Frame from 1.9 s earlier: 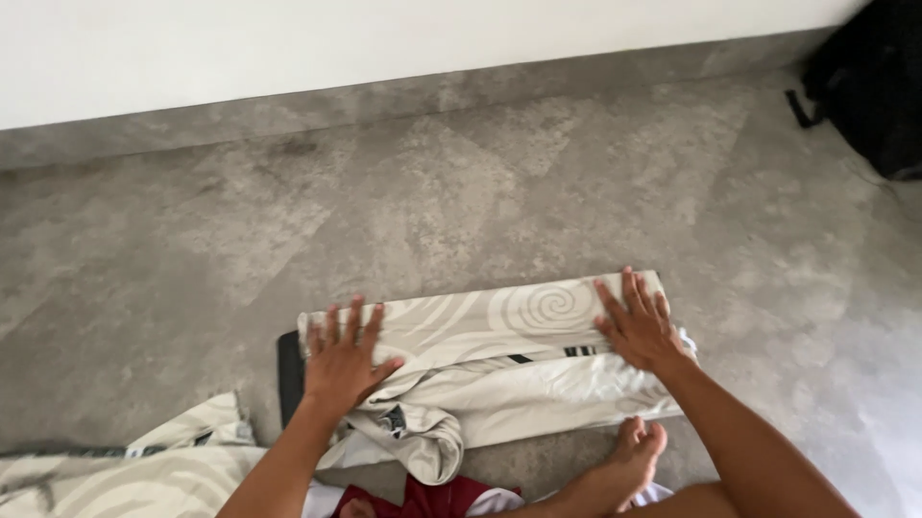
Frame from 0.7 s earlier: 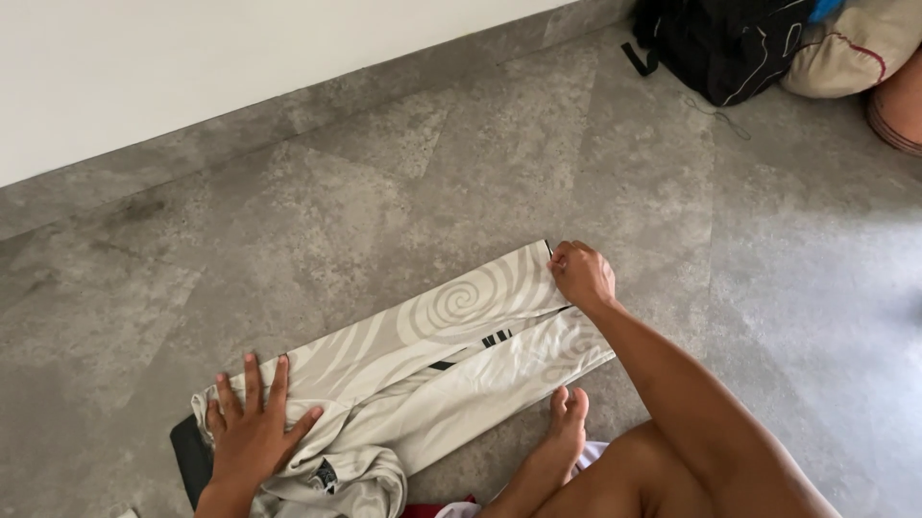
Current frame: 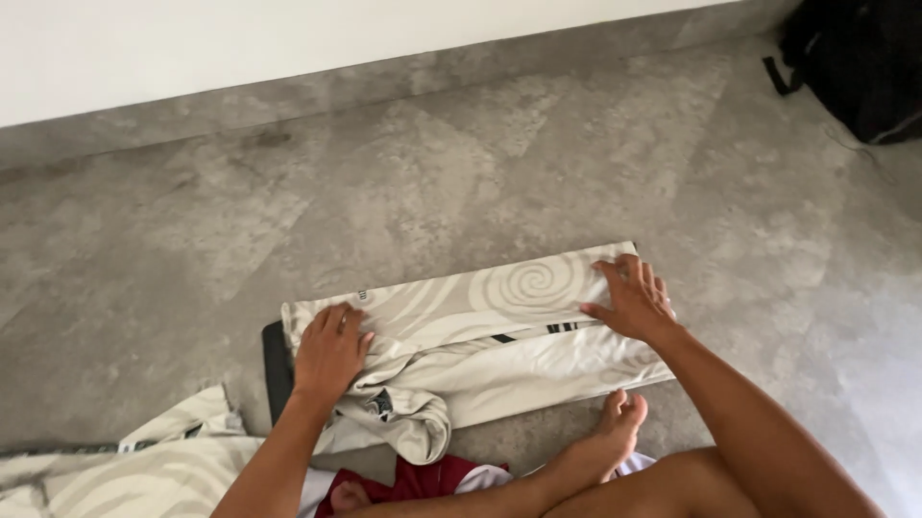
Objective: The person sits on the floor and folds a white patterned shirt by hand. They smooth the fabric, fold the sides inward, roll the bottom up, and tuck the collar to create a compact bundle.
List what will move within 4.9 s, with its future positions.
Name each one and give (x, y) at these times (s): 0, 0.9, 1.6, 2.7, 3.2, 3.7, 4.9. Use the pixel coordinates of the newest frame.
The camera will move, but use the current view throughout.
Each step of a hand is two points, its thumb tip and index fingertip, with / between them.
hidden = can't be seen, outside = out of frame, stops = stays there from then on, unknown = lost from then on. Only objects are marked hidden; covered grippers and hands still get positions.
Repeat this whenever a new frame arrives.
left hand: (372, 335)/(358, 314) (279, 315)/(273, 297) (332, 391)/(339, 376) (337, 351)/(335, 337) (330, 332)/(328, 321) (324, 329)/(325, 320) (317, 323)/(308, 323)
right hand: (583, 308)/(597, 267) (575, 310)/(588, 266) (393, 424)/(383, 395) (562, 298)/(563, 290) (593, 276)/(593, 268) (627, 272)/(631, 252) (449, 351)/(446, 348)

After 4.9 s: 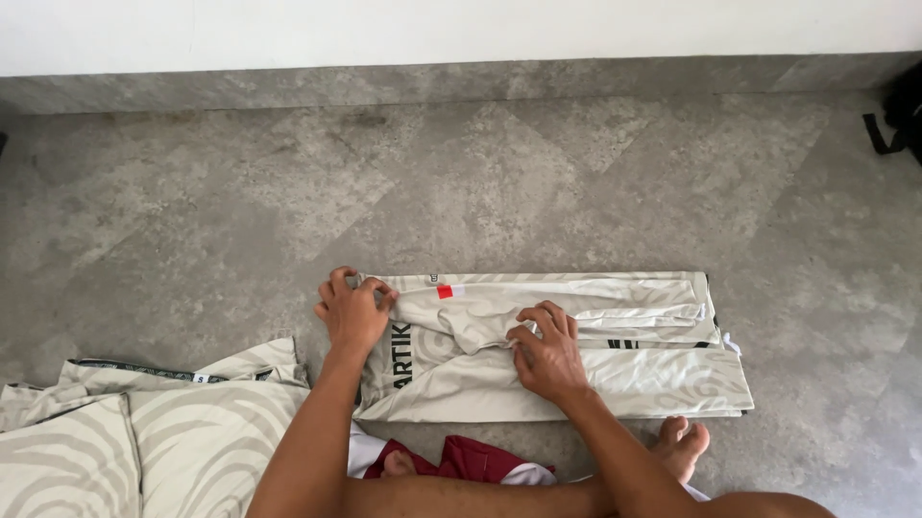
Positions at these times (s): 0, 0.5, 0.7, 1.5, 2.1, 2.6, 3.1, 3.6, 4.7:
left hand: (391, 295)/(382, 294) (390, 293)/(382, 291) (394, 301)/(384, 295) (391, 305)/(381, 295) (381, 296)/(377, 286) (368, 279)/(359, 275) (382, 292)/(376, 291) (388, 290)/(380, 284) (489, 361)/(487, 329)
right hand: (514, 345)/(513, 341) (630, 342)/(620, 325) (670, 343)/(670, 328) (698, 318)/(709, 310) (700, 311)/(708, 294) (689, 318)/(699, 311) (692, 308)/(702, 301) (704, 305)/(710, 308) (623, 346)/(615, 322)

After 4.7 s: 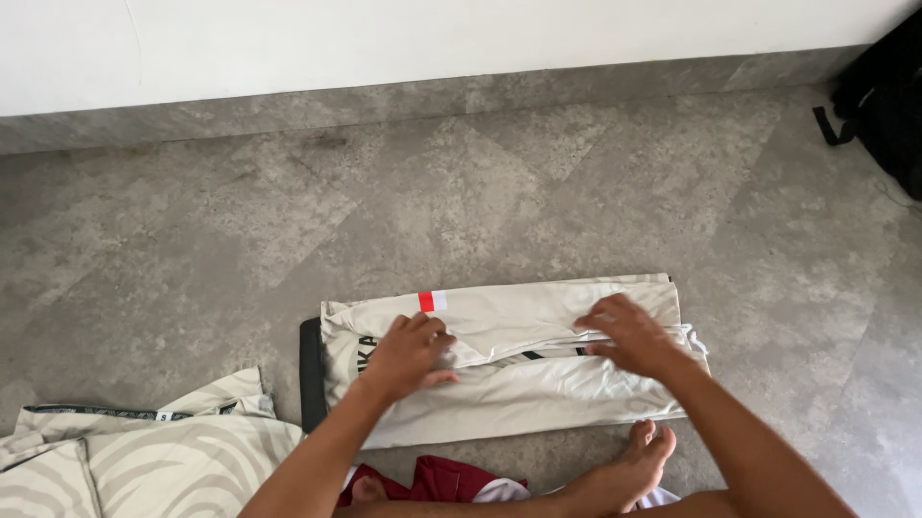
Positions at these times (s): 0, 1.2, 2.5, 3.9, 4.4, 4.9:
white patterned shirt with dark collar: (504, 361) (506, 362) (510, 360) (513, 360) (502, 362) (485, 361)
left hand: (454, 375)/(451, 342) (425, 345)/(385, 301) (321, 308)/(320, 301) (415, 350)/(384, 298) (409, 333)/(371, 291) (551, 354)/(568, 315)
right hand: (588, 350)/(579, 326) (590, 320)/(605, 289) (583, 328)/(612, 287) (594, 325)/(615, 289) (639, 299)/(661, 272) (686, 358)/(689, 353)

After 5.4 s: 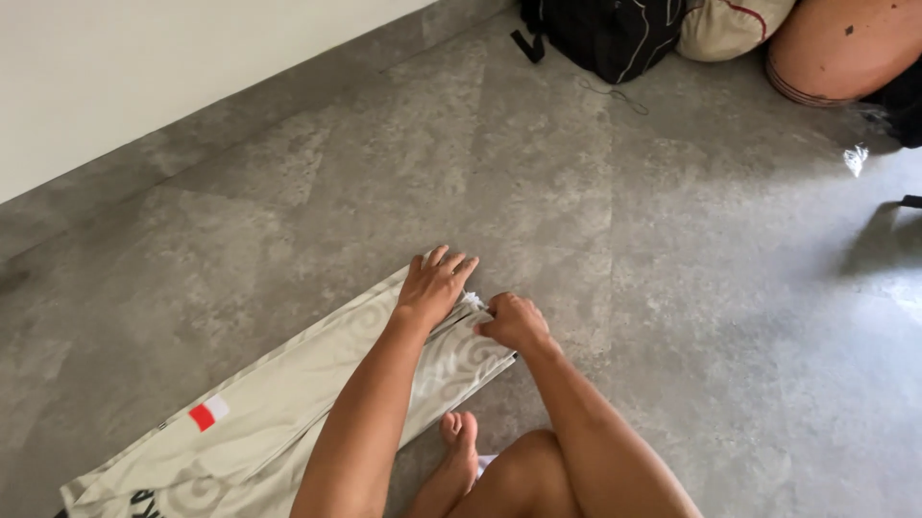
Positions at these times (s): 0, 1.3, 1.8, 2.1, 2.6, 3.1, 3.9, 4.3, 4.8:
white patterned shirt with dark collar: (305, 417) (277, 439) (271, 443) (268, 445) (273, 437) stops
left hand: (449, 283)/(471, 265) (428, 295)/(425, 296) (405, 315)/(416, 310) (399, 315)/(408, 320) (394, 317)/(400, 323) (392, 291)/(381, 281) (393, 297)/(381, 283) (391, 299)/(371, 273) (467, 397)/(451, 372)
right hand: (471, 328)/(485, 316) (436, 346)/(445, 326) (419, 364)/(431, 339) (425, 368)/(437, 347) (431, 367)/(435, 360) (444, 357)/(449, 358) (433, 377)/(440, 371) (407, 392)/(426, 374) (472, 358)/(469, 356)

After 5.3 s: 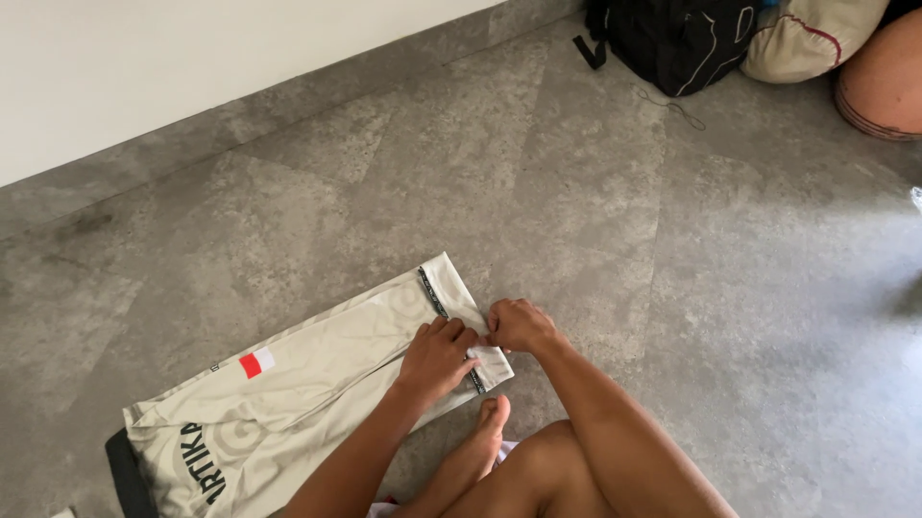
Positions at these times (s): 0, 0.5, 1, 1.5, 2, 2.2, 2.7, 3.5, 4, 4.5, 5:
white patterned shirt with dark collar: (314, 396) (313, 396) (315, 395) (339, 382) (335, 381) (334, 382) (356, 366) (349, 365) stops
left hand: (478, 363)/(468, 345) (471, 365)/(453, 312) (475, 356)/(451, 309) (454, 307)/(451, 280) (438, 282)/(442, 285) (439, 275)/(459, 283) (469, 269)/(456, 260) (474, 257)/(466, 257) (459, 265)/(455, 265) (498, 285)/(491, 252) (511, 304)/(489, 253)
right hand: (482, 342)/(491, 337) (469, 318)/(477, 315) (457, 311)/(465, 307) (469, 302)/(469, 289) (436, 322)/(436, 298) (447, 316)/(454, 288) (511, 291)/(524, 276) (493, 324)/(506, 317) (475, 331)/(489, 323) (499, 311)/(505, 308) (512, 333)/(525, 318)

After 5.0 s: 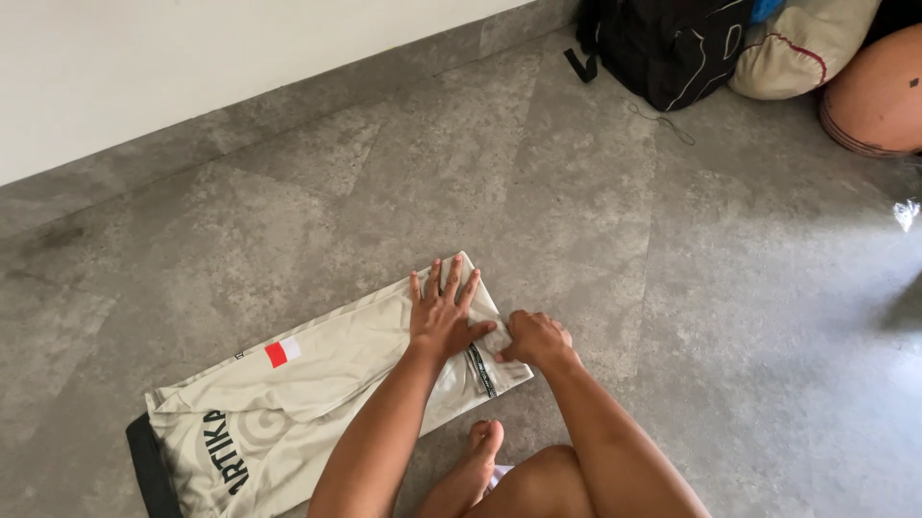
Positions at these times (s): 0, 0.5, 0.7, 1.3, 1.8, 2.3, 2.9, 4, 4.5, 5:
white patterned shirt with dark collar: (329, 394) (329, 393) (330, 391) (326, 394) (308, 403) (295, 412) (285, 422) (245, 440) (287, 407) (321, 391)
left hand: (498, 327)/(476, 273) (479, 283)/(470, 266) (470, 261)/(472, 257) (457, 264)/(467, 267) (387, 300)/(396, 298) (358, 316)/(366, 306) (327, 345)/(318, 322) (216, 419)/(209, 380) (256, 403)/(242, 371) (285, 387)/(270, 353)
right hand: (500, 356)/(513, 339) (497, 358)/(514, 338) (497, 357)/(514, 337) (489, 344)/(497, 336) (425, 379)/(440, 360) (373, 404)/(389, 384) (325, 434)/(336, 424) (213, 495)/(231, 476) (264, 469)/(273, 451) (307, 443)/(309, 434)

